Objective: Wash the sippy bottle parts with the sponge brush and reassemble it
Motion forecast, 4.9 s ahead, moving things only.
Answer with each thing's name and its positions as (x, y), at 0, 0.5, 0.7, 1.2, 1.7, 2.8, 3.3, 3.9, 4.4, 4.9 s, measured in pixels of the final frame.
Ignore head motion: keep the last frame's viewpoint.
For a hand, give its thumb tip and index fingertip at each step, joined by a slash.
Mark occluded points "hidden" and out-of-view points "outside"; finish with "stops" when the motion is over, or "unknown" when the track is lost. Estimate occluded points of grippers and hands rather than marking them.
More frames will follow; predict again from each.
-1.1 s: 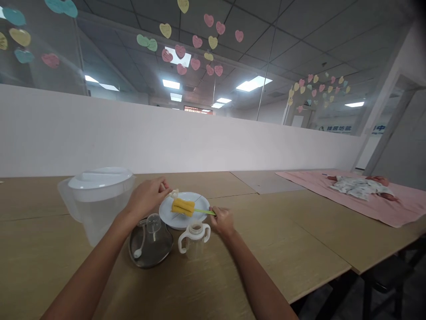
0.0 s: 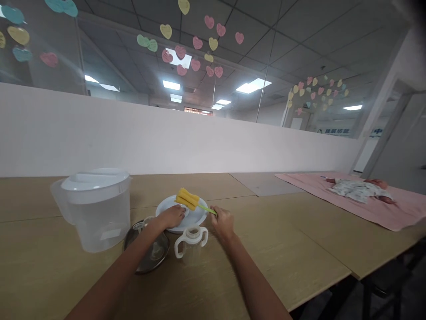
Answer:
yellow sponge brush with green handle: (201, 205) (201, 205) (203, 204) (203, 203) (221, 195) (216, 193) (208, 195) (203, 198) (208, 196) (205, 199)
white screw collar ring: (180, 214) (179, 215) (179, 205) (188, 185) (182, 182) (178, 183) (179, 187) (179, 186) stops
left hand: (184, 213)/(184, 216) (182, 215)/(176, 220) (181, 206)/(177, 210) (185, 183)/(186, 190) (180, 182)/(182, 186) (174, 178)/(181, 182) (176, 182)/(181, 186) (177, 184)/(180, 189) (178, 184)/(182, 189) (180, 184)/(183, 191)
right hand: (213, 209)/(213, 214) (213, 209)/(213, 214) (215, 209)/(213, 214) (213, 207)/(214, 213) (220, 202)/(217, 210) (221, 206)/(219, 208) (216, 205)/(217, 208) stops

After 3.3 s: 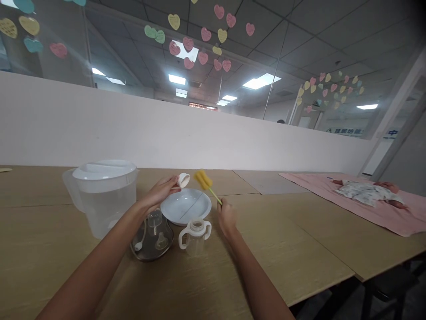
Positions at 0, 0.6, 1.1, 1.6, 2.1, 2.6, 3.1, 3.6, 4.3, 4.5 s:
yellow sponge brush with green handle: (212, 190) (207, 193) (212, 192) (209, 195) (213, 193) (211, 194) (215, 189) (219, 184) (201, 197) (196, 200)
clear sippy bottle with white handles: (195, 236) (195, 236) (195, 236) (195, 236) (195, 236) (195, 236) (197, 234) (203, 204) (167, 186) (174, 185)
white screw collar ring: (184, 180) (184, 180) (185, 182) (188, 181) (162, 226) (161, 242) stops
left hand: (181, 176)/(186, 180) (183, 178)/(185, 183) (184, 178)/(186, 182) (186, 178)/(188, 185) (169, 228)/(167, 220) (172, 236)/(161, 231) (201, 241)/(206, 227) (201, 209)/(204, 188) (172, 190)/(182, 177) (177, 195)/(192, 186)
right hand: (219, 200)/(220, 203) (218, 202)/(218, 204) (219, 203)/(220, 205) (218, 203)/(217, 204) (222, 204)/(221, 204) (221, 205)/(221, 205) (222, 201)/(222, 207) (225, 197)/(224, 203) (214, 207)/(215, 203) (207, 208)/(209, 203)

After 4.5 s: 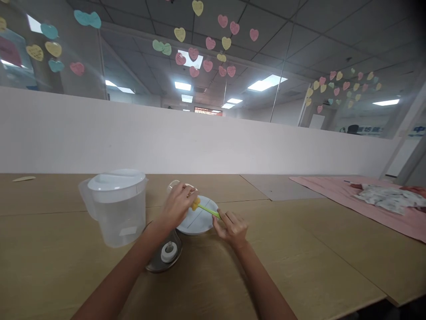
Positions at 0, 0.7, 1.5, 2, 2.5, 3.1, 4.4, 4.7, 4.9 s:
yellow sponge brush with green handle: (205, 209) (236, 207) (233, 221) (232, 228) stops
clear sippy bottle with white handles: (182, 193) (173, 190) (203, 251) stops
clear straw with disc and white weight: (152, 245) (152, 245) (152, 245) (152, 245) (151, 247) (181, 191) (195, 200) (197, 197) (198, 195)
thin wire straw brush: (194, 221) (194, 221) (194, 221) (194, 221) (199, 199) (207, 161) hidden hidden hidden
left hand: (185, 203)/(200, 195) (177, 200)/(191, 190) (208, 261)/(219, 230) (160, 231)/(168, 226) (161, 231)/(162, 231) (178, 195)/(181, 194) (196, 195)/(201, 196) (200, 197)/(203, 200) (198, 194)/(203, 196)
right hand: (216, 217)/(217, 211) (249, 227)/(253, 236) (245, 232)/(248, 236) (202, 211)/(201, 213) (200, 212)/(197, 214) (198, 179)/(196, 176) (229, 169)/(220, 197) (214, 173)/(208, 196) (205, 172)/(196, 186)

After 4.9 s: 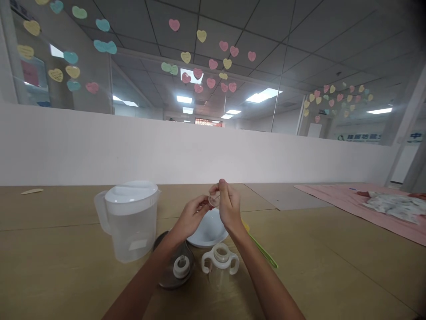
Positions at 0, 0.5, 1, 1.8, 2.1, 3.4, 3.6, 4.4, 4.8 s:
white screw collar ring: (182, 267) (182, 267) (182, 267) (182, 267) (182, 267) (181, 270) (181, 264) (185, 244) (187, 234)
clear silicone nipple: (182, 263) (182, 263) (182, 263) (182, 263) (182, 263) hidden hidden hidden (186, 230)
clear straw with disc and white weight: (213, 204) (206, 202) (212, 200) (203, 197) (205, 208) (214, 223) (212, 226) (219, 222) (218, 220)
thin wire straw brush: hidden hidden (223, 189) (217, 204) (216, 207) (207, 220) stops
left hand: (213, 204)/(217, 205) (208, 200)/(210, 196) (212, 201)/(214, 203) (207, 197)/(209, 196) (205, 201)/(206, 199) (183, 268)/(181, 262) (178, 263)/(179, 259) unknown
right hand: (221, 182)/(211, 196) (207, 188)/(209, 193) (228, 178)/(230, 190) (268, 180)/(268, 192) (224, 197)/(227, 201) (218, 220)/(214, 222) (216, 229)/(213, 228) (215, 220)/(212, 223) (213, 223)/(213, 226)

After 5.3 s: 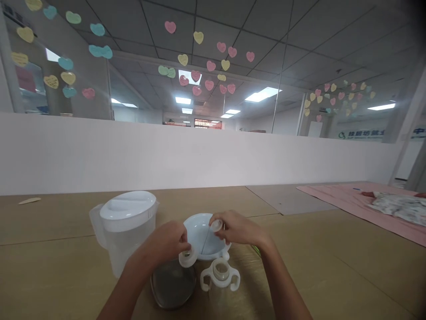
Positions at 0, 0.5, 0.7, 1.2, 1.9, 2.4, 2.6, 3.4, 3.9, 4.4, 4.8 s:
white screw collar ring: (188, 257) (187, 256) (191, 249) (205, 235) (215, 223) (225, 213) (230, 209) (225, 255) (221, 263) (222, 267) (222, 267)
clear silicone nipple: (187, 252) (186, 250) (189, 243) (204, 228) hidden hidden hidden (223, 244) (221, 252) stops
clear straw with disc and white weight: (222, 236) (220, 235) (217, 247) (223, 271) (223, 271) (223, 271) hidden hidden hidden hidden hidden
left hand: (188, 247)/(183, 251) (190, 245)/(183, 249) (191, 238)/(185, 244) (200, 226)/(197, 233) (204, 224)/(201, 227) (224, 259)/(222, 241) (228, 273)/(232, 269) (223, 269)/(224, 236) (223, 285)/(222, 255) (217, 284)/(220, 270) (218, 284)/(217, 270)
right hand: (222, 235)/(212, 233) (215, 232)/(208, 226) (217, 250)/(210, 241) (202, 252)/(197, 221) (207, 220)/(198, 212) (217, 212)/(220, 210) (220, 207)/(226, 205) (223, 251)/(223, 244) (224, 256)/(219, 254) (227, 255)/(217, 257) (226, 252)/(218, 260)

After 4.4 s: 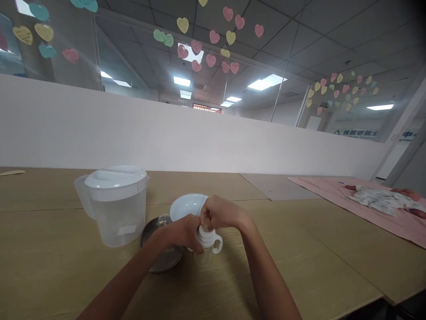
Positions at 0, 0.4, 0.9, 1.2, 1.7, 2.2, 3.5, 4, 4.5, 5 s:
clear dome bottle cap: (164, 220) (164, 220) (164, 220) (164, 220) (164, 220) (164, 220) hidden (211, 220) (209, 223) (206, 221)
right hand: (213, 228)/(204, 230) (212, 225)/(204, 232) (210, 221)/(200, 234) (212, 226)/(202, 228) (209, 229)/(212, 231) (208, 229)/(205, 227) (212, 210)/(209, 218) (218, 235)/(212, 222) (216, 241)/(210, 228) (214, 242)/(207, 232)

